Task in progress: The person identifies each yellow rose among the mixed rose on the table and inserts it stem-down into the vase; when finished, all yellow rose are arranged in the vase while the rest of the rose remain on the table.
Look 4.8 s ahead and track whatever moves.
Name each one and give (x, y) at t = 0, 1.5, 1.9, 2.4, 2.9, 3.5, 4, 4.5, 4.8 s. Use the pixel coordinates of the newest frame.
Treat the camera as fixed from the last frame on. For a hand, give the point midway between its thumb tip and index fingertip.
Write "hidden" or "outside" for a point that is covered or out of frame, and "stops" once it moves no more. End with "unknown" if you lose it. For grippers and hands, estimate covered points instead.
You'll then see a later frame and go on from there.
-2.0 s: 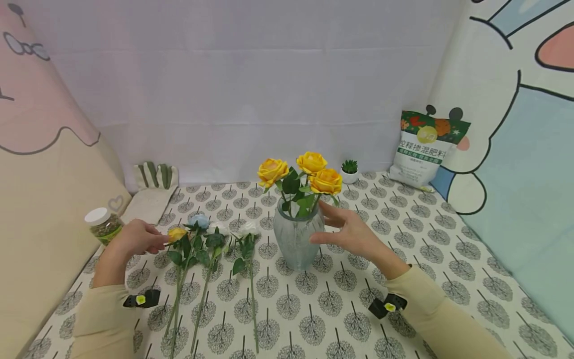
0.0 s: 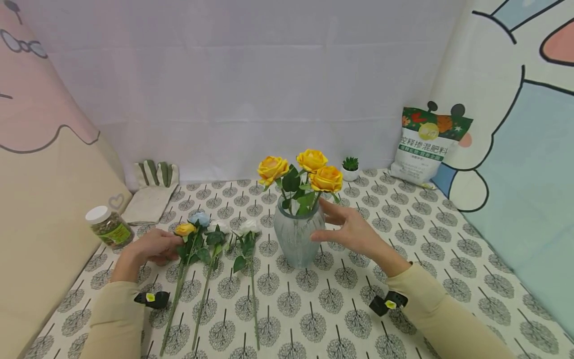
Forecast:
yellow rose: (186, 231) (173, 184) (168, 174) (144, 149) (135, 134) (140, 136) (183, 157) (209, 161) (216, 158)
left hand: (179, 247) (176, 200) (176, 189) (164, 161) (163, 145) (170, 144) (199, 159) (223, 166) (230, 163)

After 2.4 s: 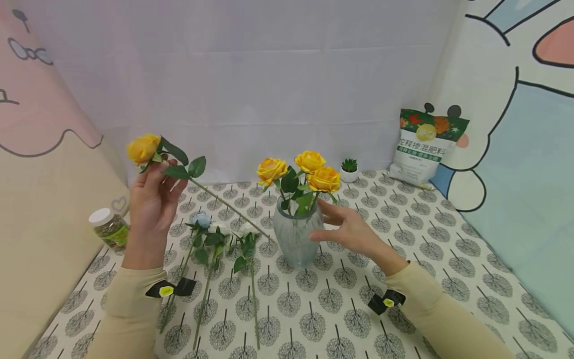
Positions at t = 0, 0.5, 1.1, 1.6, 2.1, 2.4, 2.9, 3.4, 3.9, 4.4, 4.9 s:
yellow rose: (146, 151) (137, 137) (141, 139) (180, 157) (207, 162) (213, 159) (223, 159) (236, 157) (251, 157) (264, 162) (272, 170)
left hand: (166, 163) (164, 148) (171, 147) (199, 161) (223, 167) (229, 165) (239, 166) (251, 168) (262, 170) (274, 174) (276, 184)

